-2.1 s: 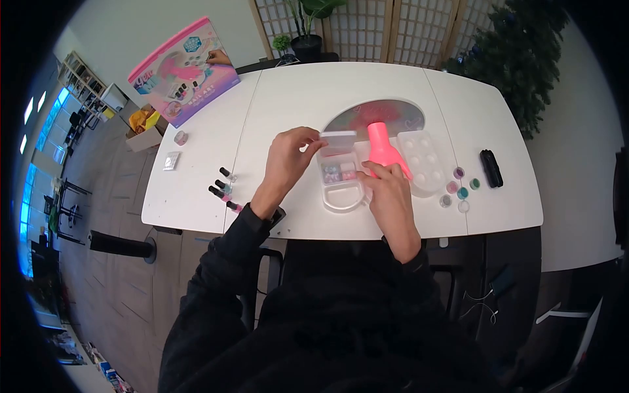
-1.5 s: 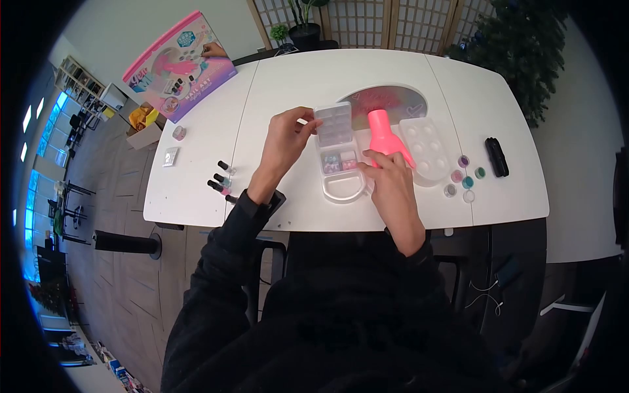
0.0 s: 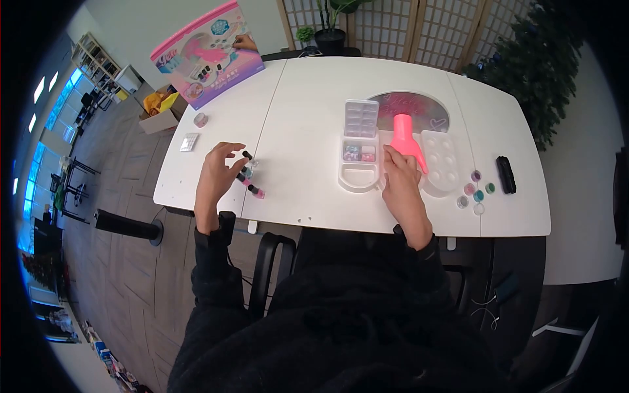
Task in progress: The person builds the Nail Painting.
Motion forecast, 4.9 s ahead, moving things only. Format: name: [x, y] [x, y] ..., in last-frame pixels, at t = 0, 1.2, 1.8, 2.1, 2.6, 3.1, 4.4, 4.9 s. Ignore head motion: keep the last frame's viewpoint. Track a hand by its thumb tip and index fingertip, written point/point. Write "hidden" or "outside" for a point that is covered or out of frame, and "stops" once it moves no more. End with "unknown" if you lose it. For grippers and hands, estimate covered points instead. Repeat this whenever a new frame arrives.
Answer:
teal nail polish bottle: [246, 169] [245, 165] [239, 153] [265, 169] [267, 177] stops
purple nail polish bottle: hidden hidden hidden hidden [238, 171] [243, 168] [349, 166] [348, 168]
left hand: [245, 158]/[241, 145] [246, 163]/[243, 159] [237, 147]/[234, 138] [266, 169]/[264, 160] [236, 169]/[233, 161] [236, 157]/[235, 150] [352, 168]/[353, 153] [256, 175]/[255, 161]

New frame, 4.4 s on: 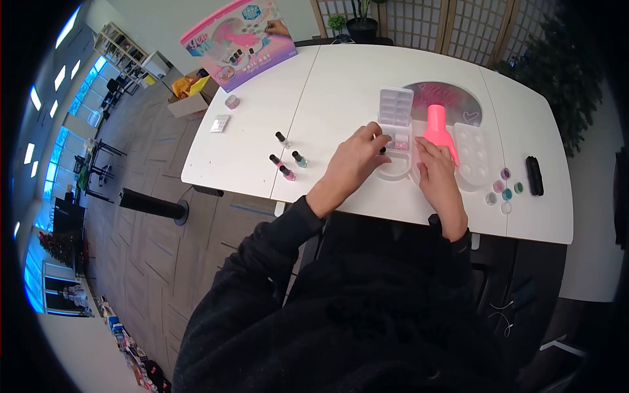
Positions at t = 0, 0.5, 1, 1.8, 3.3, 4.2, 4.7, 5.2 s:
teal nail polish bottle: [299, 159] [299, 159] [320, 148] [405, 152] hidden [391, 155] stops
clear nail polish bottle: [283, 140] [283, 140] hidden hidden [387, 155] [404, 157] stops
light pink nail polish bottle: [277, 161] [277, 161] [277, 161] [277, 161] [277, 161] [277, 161] [326, 171] [348, 151]
hot pink nail polish bottle: [287, 173] [287, 173] [287, 173] [287, 173] [287, 173] [287, 173] [335, 176] [375, 165]
left hand: [386, 155]/[387, 140] [288, 156]/[288, 143] [316, 141]/[319, 131] [300, 148]/[300, 133] [387, 162]/[395, 139] [287, 178]/[282, 147] [334, 168]/[336, 165] [348, 146]/[353, 139]
right hand: [423, 164]/[418, 142] [423, 164]/[418, 145] [423, 162]/[417, 143] [403, 156]/[408, 136] [379, 163]/[382, 127] [405, 160]/[403, 144] [350, 184]/[351, 162] [371, 174]/[376, 154]

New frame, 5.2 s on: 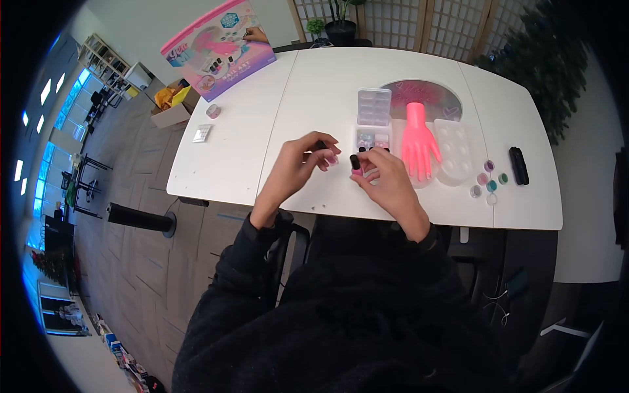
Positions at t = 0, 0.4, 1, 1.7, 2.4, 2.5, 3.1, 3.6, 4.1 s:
light pink nail polish bottle: [327, 153] [341, 153] [349, 161] [373, 159] stops
hot pink nail polish bottle: [356, 166] [392, 150] [389, 153] [387, 158] [385, 160] [386, 161] [381, 163] stops
left hand: [328, 149]/[333, 141] [335, 152]/[345, 147] [351, 155]/[347, 149] [371, 162]/[367, 149] [371, 166]/[370, 153] [369, 164]/[372, 152] [366, 162]/[370, 153] [372, 157]/[377, 144] [371, 157]/[375, 149]
right hand: [352, 175]/[356, 155] [387, 160]/[389, 133] [384, 161]/[387, 137] [389, 159]/[387, 145] [385, 160]/[393, 151] [383, 162]/[389, 152] [377, 163]/[386, 155] [393, 162]/[395, 148] [399, 161]/[388, 145]

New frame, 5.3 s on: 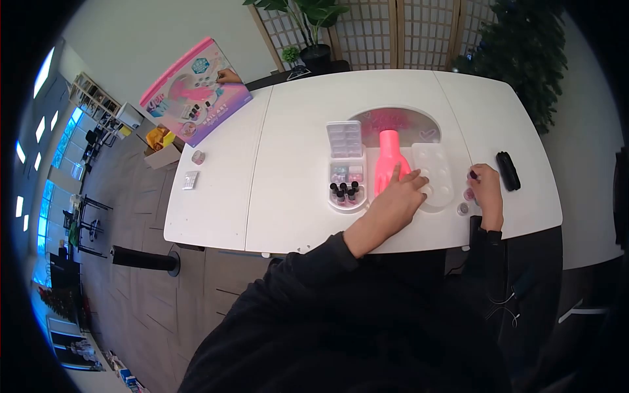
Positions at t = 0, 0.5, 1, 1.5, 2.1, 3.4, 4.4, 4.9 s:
purple glitter pot: [474, 175] [445, 159] [424, 156] stops
green glitter pot: [492, 189] [492, 189] [492, 189] [492, 189] [492, 189] [489, 180] [446, 159] [441, 162]
left hand: [414, 199]/[422, 192] [407, 188]/[419, 180] [400, 187]/[398, 172] [399, 185]/[395, 176] [393, 189]/[397, 175] [391, 188]/[396, 169] [398, 190]/[398, 173] [397, 188]/[399, 173]
right hand: [471, 176]/[471, 168] [441, 163]/[448, 145] [424, 160]/[427, 149] [422, 162]/[424, 152] [419, 175]/[421, 153] [488, 185]/[487, 183] [444, 163]/[445, 148] [446, 167]/[446, 154]

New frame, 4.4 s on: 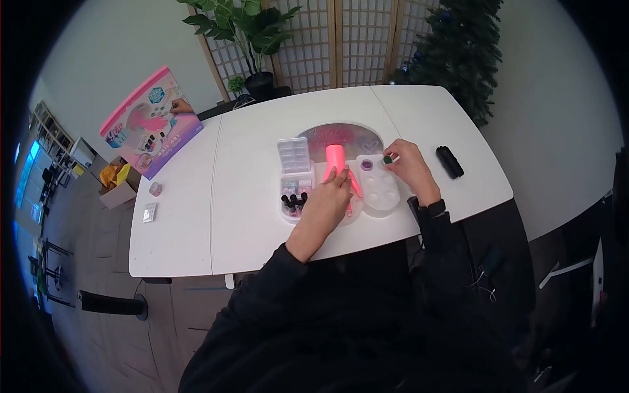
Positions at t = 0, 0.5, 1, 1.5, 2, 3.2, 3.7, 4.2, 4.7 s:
pink glitter pot: hidden hidden [413, 185] [411, 185] [382, 184] [370, 179] stops
teal glitter pot: [426, 191] [426, 191] [426, 191] [426, 191] [426, 191] [430, 191] [388, 177] stops
silver glitter pot: [412, 201] [412, 201] [412, 201] [412, 201] [412, 201] [412, 201] [412, 201] [412, 201] [407, 183]
right hand: [386, 164]/[385, 151] [389, 167]/[387, 156] [413, 185]/[412, 176] [409, 185]/[407, 175] [371, 184]/[371, 169] [431, 192]/[436, 187] [387, 180]/[388, 169] [407, 184]/[410, 173] [404, 188]/[408, 173]

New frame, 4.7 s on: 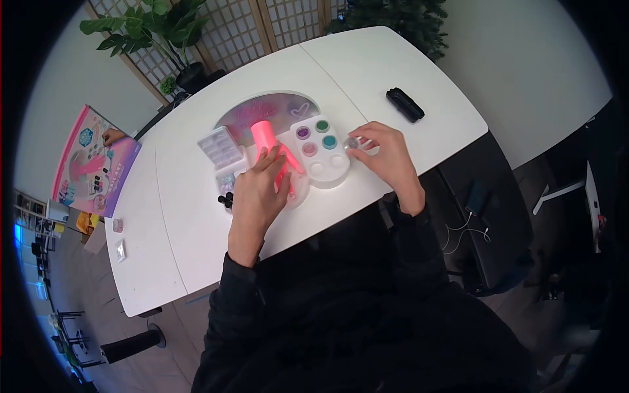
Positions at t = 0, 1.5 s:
silver glitter pot: [352, 143] [317, 167]
right hand: [350, 150]/[350, 132] [334, 163]/[336, 150]

